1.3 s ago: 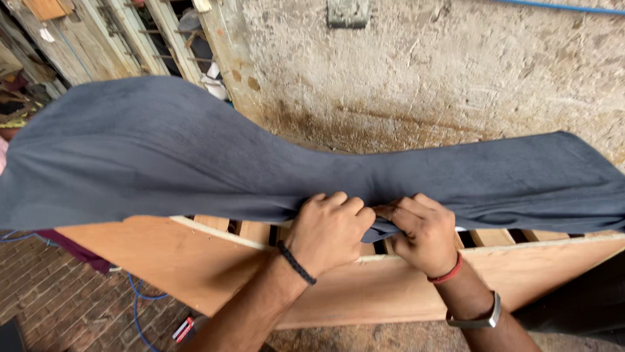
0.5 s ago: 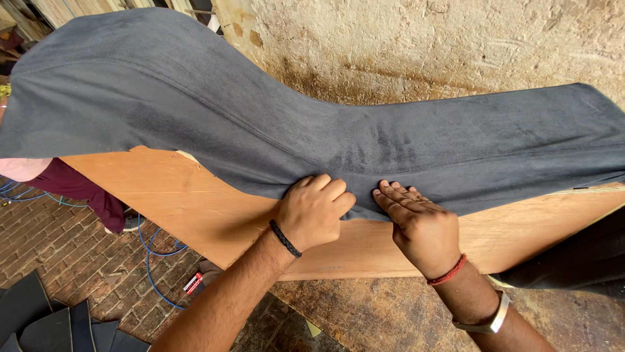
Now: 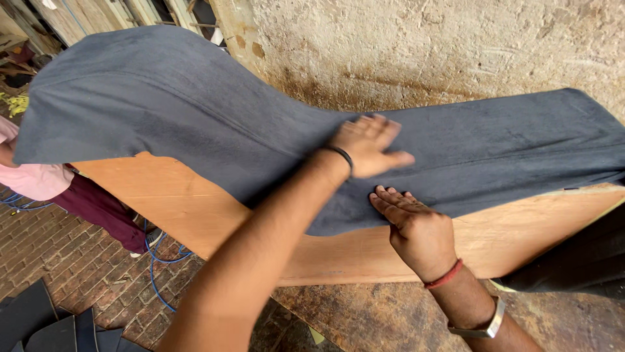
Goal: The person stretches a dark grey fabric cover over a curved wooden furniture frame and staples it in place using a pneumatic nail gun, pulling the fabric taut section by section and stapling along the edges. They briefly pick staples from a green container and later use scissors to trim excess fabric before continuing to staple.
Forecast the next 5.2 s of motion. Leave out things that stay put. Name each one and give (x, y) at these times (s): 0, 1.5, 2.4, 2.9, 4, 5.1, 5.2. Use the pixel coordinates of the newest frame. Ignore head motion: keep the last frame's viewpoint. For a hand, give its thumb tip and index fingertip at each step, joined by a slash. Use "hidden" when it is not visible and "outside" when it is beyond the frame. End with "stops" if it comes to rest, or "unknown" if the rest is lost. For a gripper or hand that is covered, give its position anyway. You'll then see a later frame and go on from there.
dark grey fabric cover: (303, 147) (357, 178) (312, 155) (308, 155) (301, 163) (322, 168) (321, 165)
blue pneumatic staple gun: hidden outside (502, 298) (427, 210) (526, 331) outside outside
left hand: (410, 159)/(393, 118) (343, 232)/(349, 226) (355, 207)/(353, 200) (372, 222)/(372, 207) (373, 220)/(385, 211) (487, 187)/(491, 184) (502, 195)/(500, 186)
right hand: (398, 210)/(373, 194) outside (497, 322)/(500, 305) (423, 219)/(447, 237) outside/(526, 331) (558, 188)/(546, 172) (533, 196)/(537, 179)

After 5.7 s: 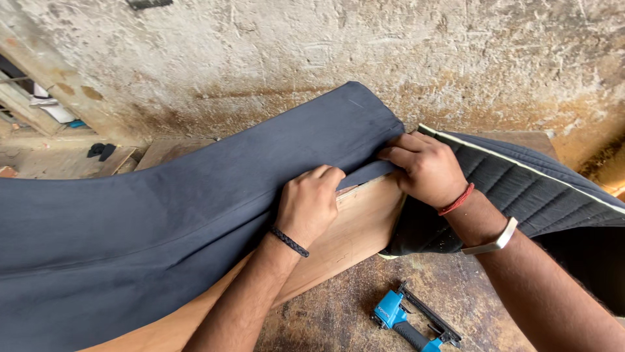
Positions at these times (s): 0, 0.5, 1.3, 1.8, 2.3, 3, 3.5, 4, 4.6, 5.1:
dark grey fabric cover: (142, 230) (157, 227) (164, 224) (169, 225) (163, 233) (142, 236) (125, 235) (128, 232) (122, 233) (122, 238)
blue pneumatic staple gun: (412, 323) (412, 323) (412, 323) (412, 323) (414, 326) (463, 172) (460, 166) (450, 166) (423, 175) (406, 182)
left hand: (330, 182)/(338, 177) (369, 170)/(374, 162) (371, 179)/(373, 159) (379, 195)/(389, 181) (380, 201)/(391, 184) (394, 197)/(401, 186) (361, 190)/(354, 187) (341, 197)/(343, 196) (349, 211)/(355, 196) (316, 205)/(320, 197)
right hand: (397, 173)/(381, 157) (417, 164)/(399, 154) (424, 157)/(411, 152) (410, 182)/(410, 173) (396, 342)/(409, 312) (449, 177)/(460, 184) (443, 172)/(459, 184) (431, 171)/(447, 181) (405, 184)/(424, 196) (389, 190)/(410, 203)

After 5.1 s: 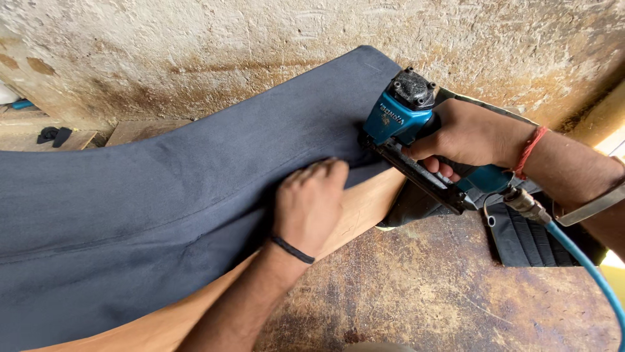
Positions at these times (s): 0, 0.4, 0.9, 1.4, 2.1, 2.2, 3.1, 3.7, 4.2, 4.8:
dark grey fabric cover: (122, 215) (125, 211) (120, 203) (115, 204) (122, 195) (117, 197) (121, 191) (116, 190) (108, 192) (105, 194)
blue pneumatic staple gun: (430, 142) (419, 136) (410, 143) (377, 153) (365, 152) (361, 156) (323, 175) (280, 193) (297, 195) (317, 204)
left hand: (329, 173)/(333, 166) (323, 182)/(326, 175) (301, 184)/(303, 175) (302, 202)/(309, 196) (254, 188)/(262, 178) (255, 205)/(272, 192) (217, 205)/(227, 192) (232, 239)/(240, 230) (236, 244)/(237, 244) (237, 246)/(238, 248)
right hand: (405, 153)/(425, 166) (405, 153)/(423, 161) (397, 155)/(417, 164) (370, 168)/(394, 176) (361, 165)/(380, 172) (354, 172)/(373, 178) (322, 190)/(341, 196) (288, 210)/(308, 215) (297, 212)/(320, 218) (322, 222)/(336, 220)

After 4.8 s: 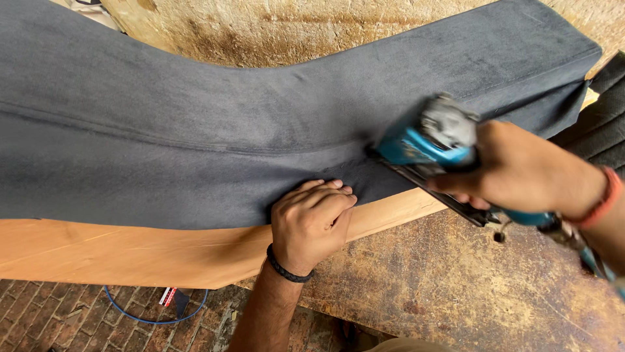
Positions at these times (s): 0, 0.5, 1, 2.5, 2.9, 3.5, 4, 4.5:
dark grey fabric cover: (215, 127) (231, 136) (231, 136) (275, 137) (278, 131) (249, 121) (249, 121) (185, 89)
blue pneumatic staple gun: (449, 164) (548, 196) (539, 229) outside outside (500, 225) (358, 47) (320, 71)
left hand: (350, 195)/(352, 197) (395, 195)/(384, 156) (420, 173)/(419, 127) (521, 144)/(523, 141) (521, 147)/(527, 145) (450, 139)/(468, 112) (189, 186)/(197, 150) (223, 124)/(221, 119)
right hand: (439, 188)/(453, 189) (519, 211)/(514, 190) (514, 238)/(525, 246) (600, 128)/(617, 141) (606, 132)/(624, 138) (485, 236)/(486, 224) (353, 100)/(334, 22) (257, 179)/(251, 126)

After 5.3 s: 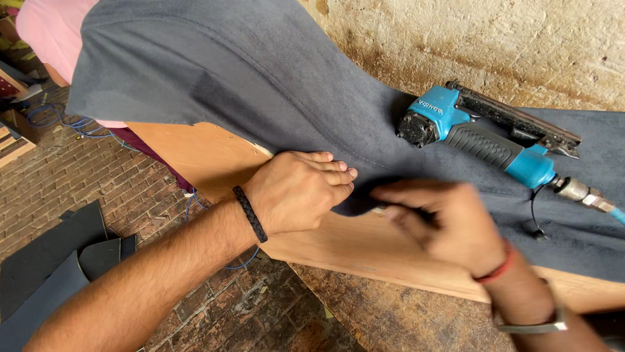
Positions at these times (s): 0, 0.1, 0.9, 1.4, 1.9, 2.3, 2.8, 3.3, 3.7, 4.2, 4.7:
dark grey fabric cover: (352, 122) (353, 122) (352, 121) (351, 125) (351, 127) (359, 128) (365, 137) (363, 134) (356, 130) (352, 116) (349, 102)
blue pneumatic staple gun: (483, 135) (483, 135) (455, 234) (448, 232) (453, 233) (529, 255) (511, 244) (477, 235) (466, 222) (426, 192) (390, 188)
left hand: (327, 201)/(345, 182) (326, 202)/(346, 183) (336, 205)/(345, 189) (337, 203)/(329, 202) (335, 201)/(340, 199) (408, 181)/(392, 183) (382, 217)/(390, 216) (373, 219)/(385, 220) (289, 156)/(290, 148) (282, 146)/(278, 145) (290, 156)/(285, 150)
right hand: (393, 216)/(379, 193) (430, 186)/(427, 168) (434, 253)/(438, 262) (417, 240)/(426, 251) (438, 253)/(442, 255) (505, 268)/(511, 265) (490, 265)/(499, 268) (450, 248)/(466, 264) (449, 240)/(458, 245) (411, 211)/(411, 206) (370, 200)/(381, 210)

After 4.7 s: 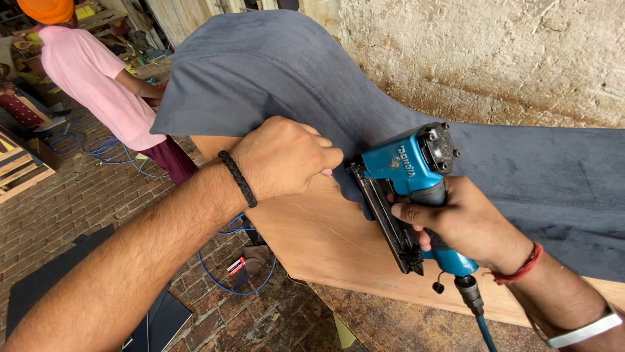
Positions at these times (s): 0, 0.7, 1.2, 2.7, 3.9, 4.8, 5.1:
dark grey fabric cover: (376, 122) (372, 116) (368, 101) (323, 55) (296, 33) (351, 145) (382, 119)
blue pneumatic staple gun: (415, 198) (412, 191) (396, 173) (365, 136) (367, 100) (412, 90) (477, 230)
left hand: (321, 171)/(316, 165) (299, 112)/(287, 111) (292, 144)/(281, 134) (264, 111)/(264, 109) (262, 95)/(251, 93) (225, 73)/(228, 78) (209, 62)/(211, 64)
right hand: (396, 211)/(406, 220) (391, 201)/(385, 196) (374, 190)/(369, 185) (343, 153)/(339, 146) (348, 119)/(345, 121) (393, 122)/(409, 123) (454, 239)/(466, 247)

